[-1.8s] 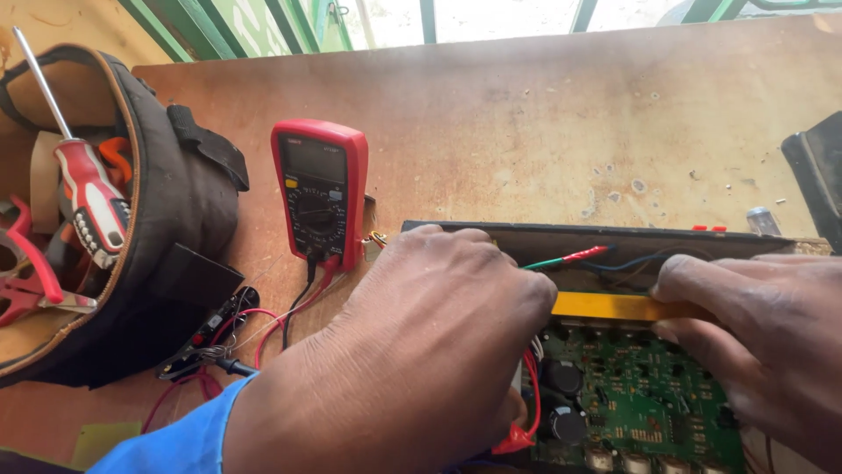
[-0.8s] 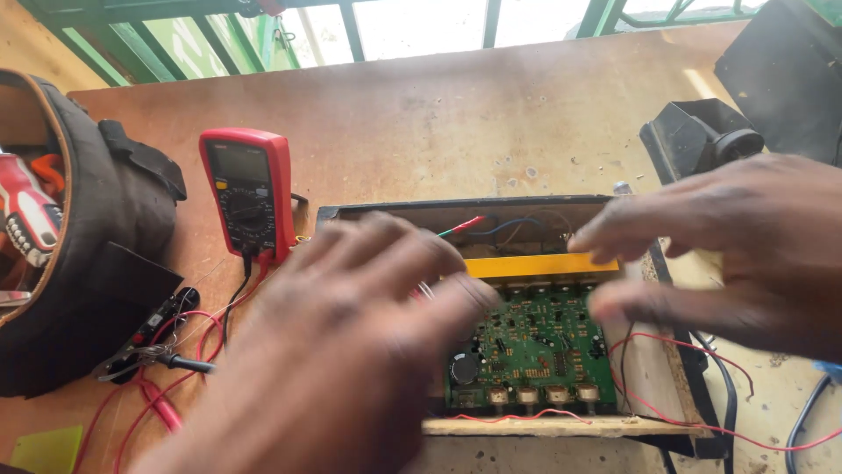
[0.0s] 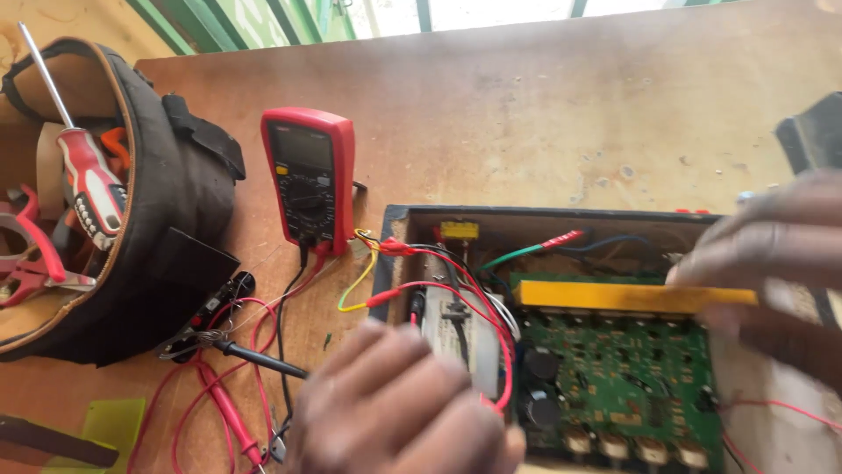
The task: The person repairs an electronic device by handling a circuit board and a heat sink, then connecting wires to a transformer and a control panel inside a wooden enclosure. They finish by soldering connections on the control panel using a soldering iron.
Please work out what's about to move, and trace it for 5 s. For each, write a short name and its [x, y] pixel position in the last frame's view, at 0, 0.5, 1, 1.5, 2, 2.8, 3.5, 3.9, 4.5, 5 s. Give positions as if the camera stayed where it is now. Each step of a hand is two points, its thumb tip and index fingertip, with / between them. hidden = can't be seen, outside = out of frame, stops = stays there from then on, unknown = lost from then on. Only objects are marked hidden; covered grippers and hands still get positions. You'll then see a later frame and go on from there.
green circuit board with yellow heat sink: [621, 362] [621, 362] [625, 330] [611, 286] [612, 298] [625, 369] stops
left hand: [507, 401]/[447, 445] [471, 380]/[438, 417] [454, 369]/[473, 416] [438, 454]/[465, 473] [382, 355]/[395, 360] outside outside outside outside [574, 457]/outside
right hand: [703, 323]/[668, 293] [587, 407]/[567, 379] [567, 442]/[549, 421] [547, 437]/[572, 419] [552, 403]/[534, 372] outside outside/[605, 473] outside/[604, 442] outside/[614, 471] outside

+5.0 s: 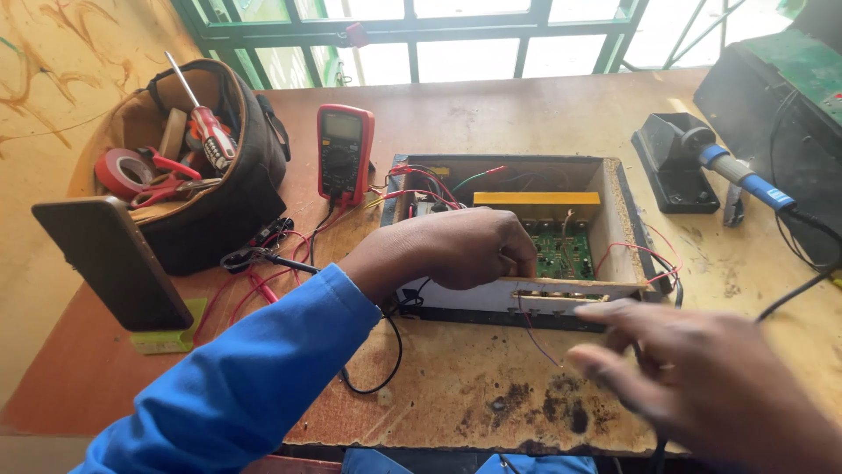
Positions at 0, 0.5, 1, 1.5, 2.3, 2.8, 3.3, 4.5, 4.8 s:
thin red wire pair: [645, 257] [645, 257] [651, 252] [637, 260] [561, 246] [563, 254] [563, 277] [545, 282] [540, 283]
thin purple and orange wire pair: [535, 336] [525, 316] [524, 343] [559, 338] stops
left hand: [505, 264]/[522, 290] [502, 259]/[520, 289] [608, 259]/[599, 254] [605, 268]/[609, 271] [574, 251]/[565, 247] [562, 253]/[550, 271] [554, 282]/[535, 297] [563, 329]/[543, 285] [563, 344]/[546, 299]
right hand: [578, 355]/[578, 317] [515, 337]/[526, 340] [518, 397]/[537, 410] [657, 267]/[656, 259] [564, 252]/[583, 255] [573, 273]/[568, 271] [567, 305]/[549, 296] [574, 302]/[553, 284] [565, 286]/[554, 301]

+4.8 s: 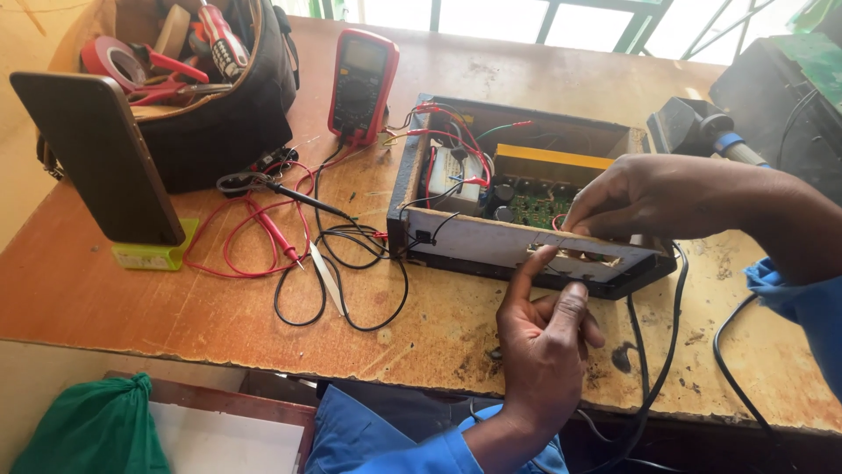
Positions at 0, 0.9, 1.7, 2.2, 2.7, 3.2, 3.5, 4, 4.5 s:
open wooden enclosure: [526, 200] [525, 199] [529, 163] [529, 163] [529, 163] [544, 151] [543, 155] [539, 156] [522, 153]
thin red wire pair: [559, 226] [586, 257] [597, 236] [596, 224] [630, 218] [633, 224] [639, 221] [637, 178] [637, 178]
thin purple and orange wire pair: [571, 281] [571, 281] [571, 281] [571, 281] [571, 281] [562, 277] [557, 275] [550, 272] [534, 267]
left hand: [577, 286]/[561, 245] [571, 250]/[576, 259] [593, 266]/[599, 274] [608, 287]/[611, 298] [571, 245]/[559, 247] [576, 198]/[563, 236] [571, 202]/[570, 226] [556, 247]/[552, 269] [450, 214]/[384, 146]
right hand: [582, 234]/[566, 250] [579, 226]/[568, 248] [600, 202]/[595, 198] [597, 236]/[604, 218] [643, 276]/[636, 269] [651, 294]/[637, 279] [641, 295]/[639, 269] [596, 248]/[587, 252] [534, 222]/[536, 217]

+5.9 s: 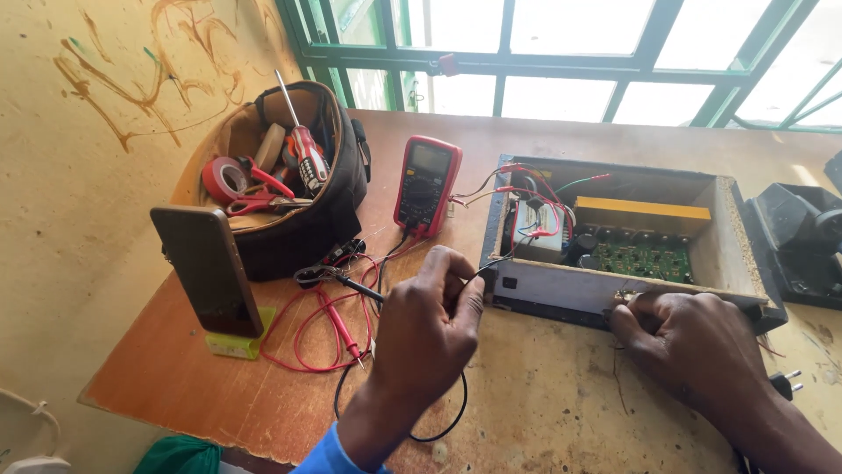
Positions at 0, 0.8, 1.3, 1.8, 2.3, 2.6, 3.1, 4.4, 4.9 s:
red, yellow and black wire harness with white connector: [484, 188] [500, 173] [519, 149] [560, 162] [601, 193] [593, 171] [618, 194] hidden hidden
left hand: [480, 284]/[473, 289] [483, 179]/[506, 156] [531, 152]/[506, 173] [557, 186]/[588, 136] [593, 209]/[639, 176] [611, 178]/[632, 180] [678, 114]/[674, 228] unknown
right hand: [619, 312]/[625, 329] [611, 316]/[619, 328] [611, 316]/[617, 325] [612, 316]/[618, 330] [608, 320]/[624, 336] [609, 312]/[625, 317] [610, 266]/[611, 235] unknown

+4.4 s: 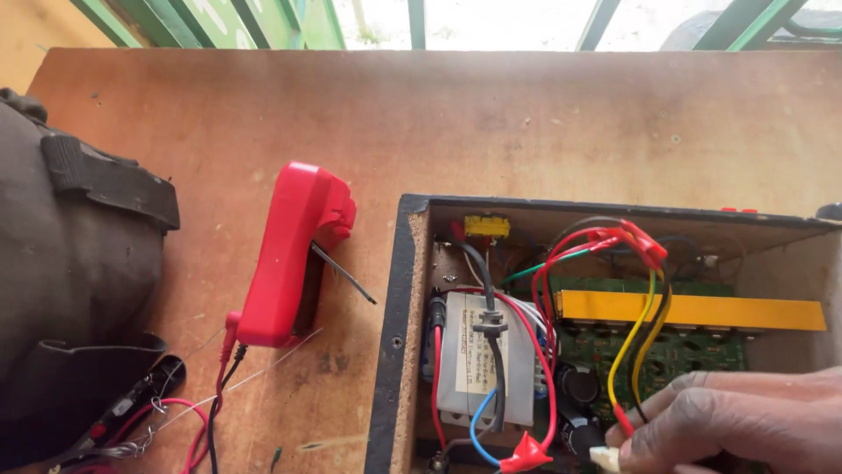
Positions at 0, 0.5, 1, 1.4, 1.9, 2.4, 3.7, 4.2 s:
open wooden enclosure: [625, 349] [625, 349] [625, 349] [625, 349] [625, 349] [625, 349] [662, 398] [652, 406]
red, yellow and black wire harness with white connector: hidden hidden [624, 320] [637, 320] [639, 331] [635, 331] [711, 370] [690, 368]

